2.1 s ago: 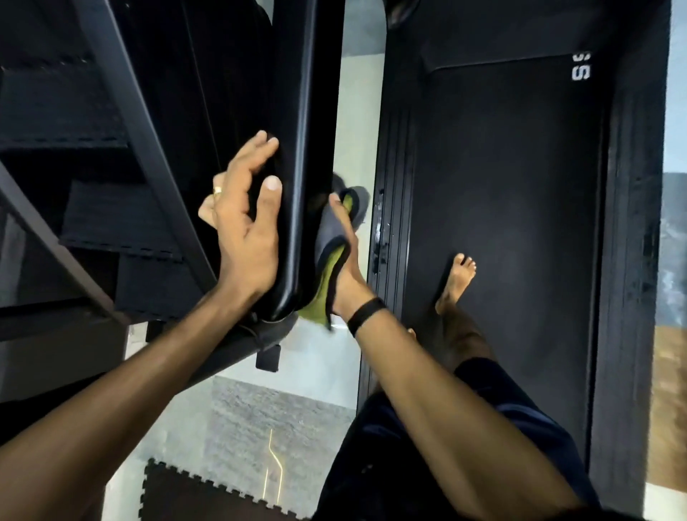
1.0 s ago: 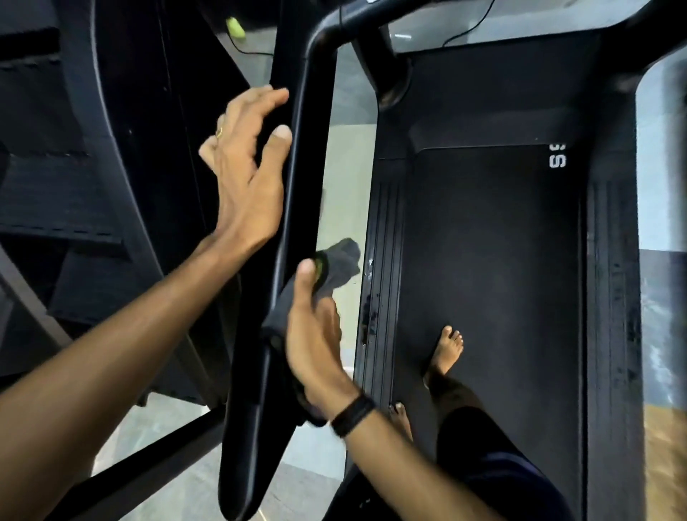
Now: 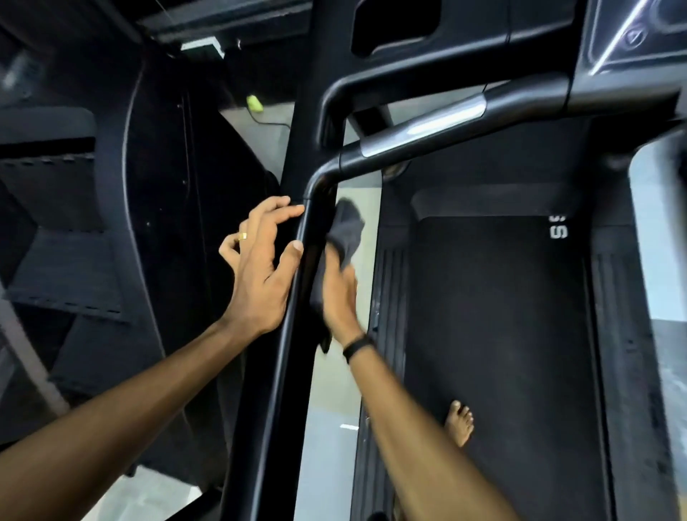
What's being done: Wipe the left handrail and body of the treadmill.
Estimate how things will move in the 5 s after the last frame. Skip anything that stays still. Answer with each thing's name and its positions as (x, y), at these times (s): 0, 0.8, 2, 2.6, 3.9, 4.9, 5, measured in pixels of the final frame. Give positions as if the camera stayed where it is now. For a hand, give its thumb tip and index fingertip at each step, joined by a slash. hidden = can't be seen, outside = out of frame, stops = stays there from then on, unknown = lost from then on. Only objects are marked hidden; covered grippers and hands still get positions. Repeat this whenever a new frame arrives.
grey and lime-green cleaning cloth: (335, 251) (385, 73) (439, 129) (386, 147) hidden hidden hidden
right hand: (324, 246)/(314, 259) (304, 137)/(384, 55) (431, 177)/(438, 118) (385, 180)/(358, 118) unknown

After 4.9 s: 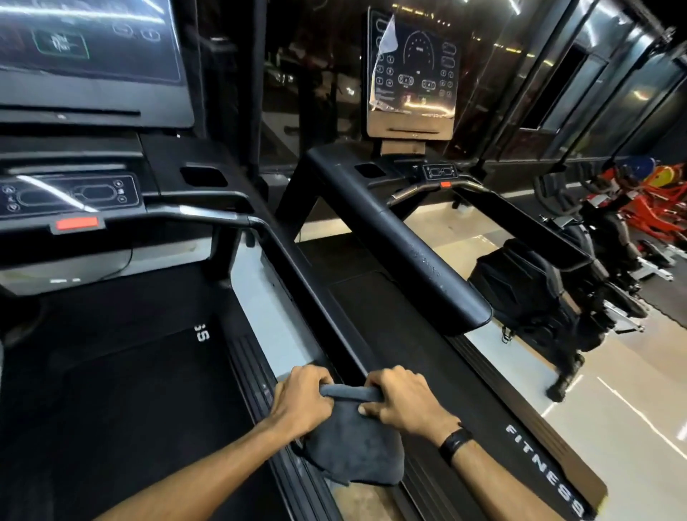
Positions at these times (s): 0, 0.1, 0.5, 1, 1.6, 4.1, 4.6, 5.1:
grey and lime-green cleaning cloth: (353, 435) (359, 430) (360, 423) (391, 420) (360, 423) hidden hidden hidden
left hand: (321, 396)/(329, 395) (322, 397)/(327, 398) (319, 404)/(328, 397) (356, 436)/(357, 437) (310, 416)/(313, 422) unknown
right hand: (357, 405)/(368, 390) (360, 405)/(371, 391) (361, 397)/(367, 384) (392, 398)/(382, 391) (380, 419)/(379, 395) (309, 312)/(326, 290) (319, 304)/(325, 288) (324, 303)/(327, 289)

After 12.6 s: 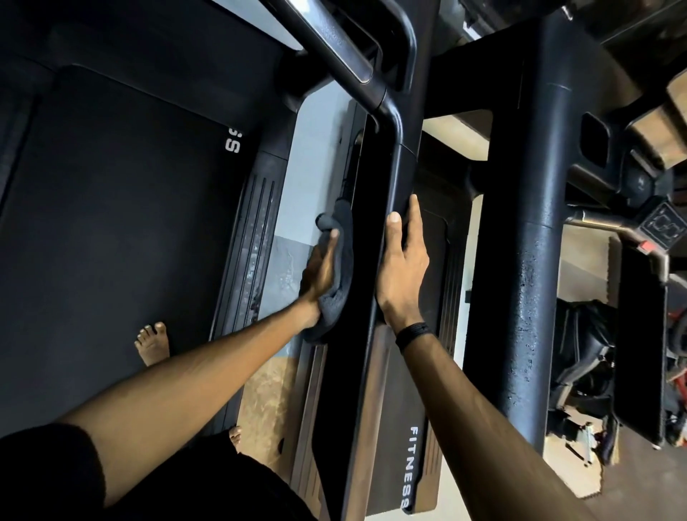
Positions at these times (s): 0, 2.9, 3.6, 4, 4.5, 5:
grey and lime-green cleaning cloth: (334, 274) hidden hidden (356, 232) (338, 360) (336, 499)

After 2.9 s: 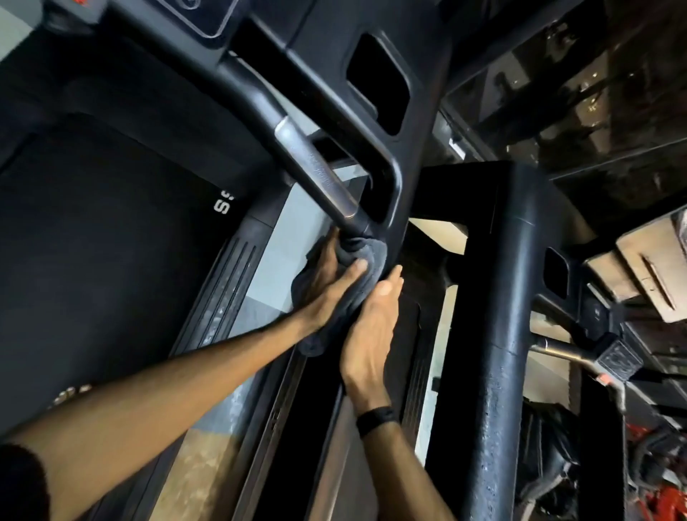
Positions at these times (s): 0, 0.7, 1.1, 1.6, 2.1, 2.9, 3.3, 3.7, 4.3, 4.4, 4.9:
grey and lime-green cleaning cloth: hidden hidden (319, 349) (272, 512) outside outside outside (337, 465) (316, 505) outside outside

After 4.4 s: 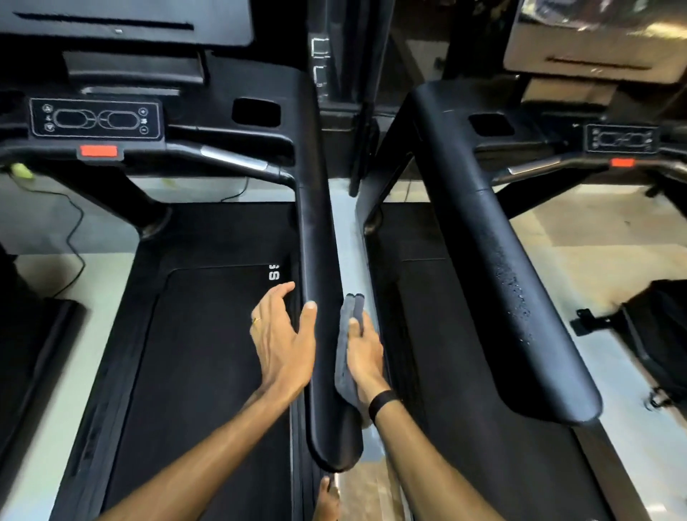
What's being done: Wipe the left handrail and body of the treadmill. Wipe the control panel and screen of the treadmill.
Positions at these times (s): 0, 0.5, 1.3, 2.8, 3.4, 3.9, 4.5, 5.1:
grey and lime-green cleaning cloth: (350, 349) (357, 399) outside (618, 239) (633, 294) (541, 348) (521, 306) (487, 297)
left hand: (308, 305)/(296, 285) (354, 372)/(359, 364) outside (589, 219)/(587, 212) (603, 268)/(583, 298) (516, 399)/(521, 394) (567, 435)/(531, 432) (572, 441)/(531, 430)
right hand: (354, 320)/(358, 305) (358, 369)/(352, 356) outside (637, 218)/(656, 204) (635, 244)/(617, 238) (571, 402)/(512, 393) (549, 334)/(495, 349) (493, 335)/(471, 337)

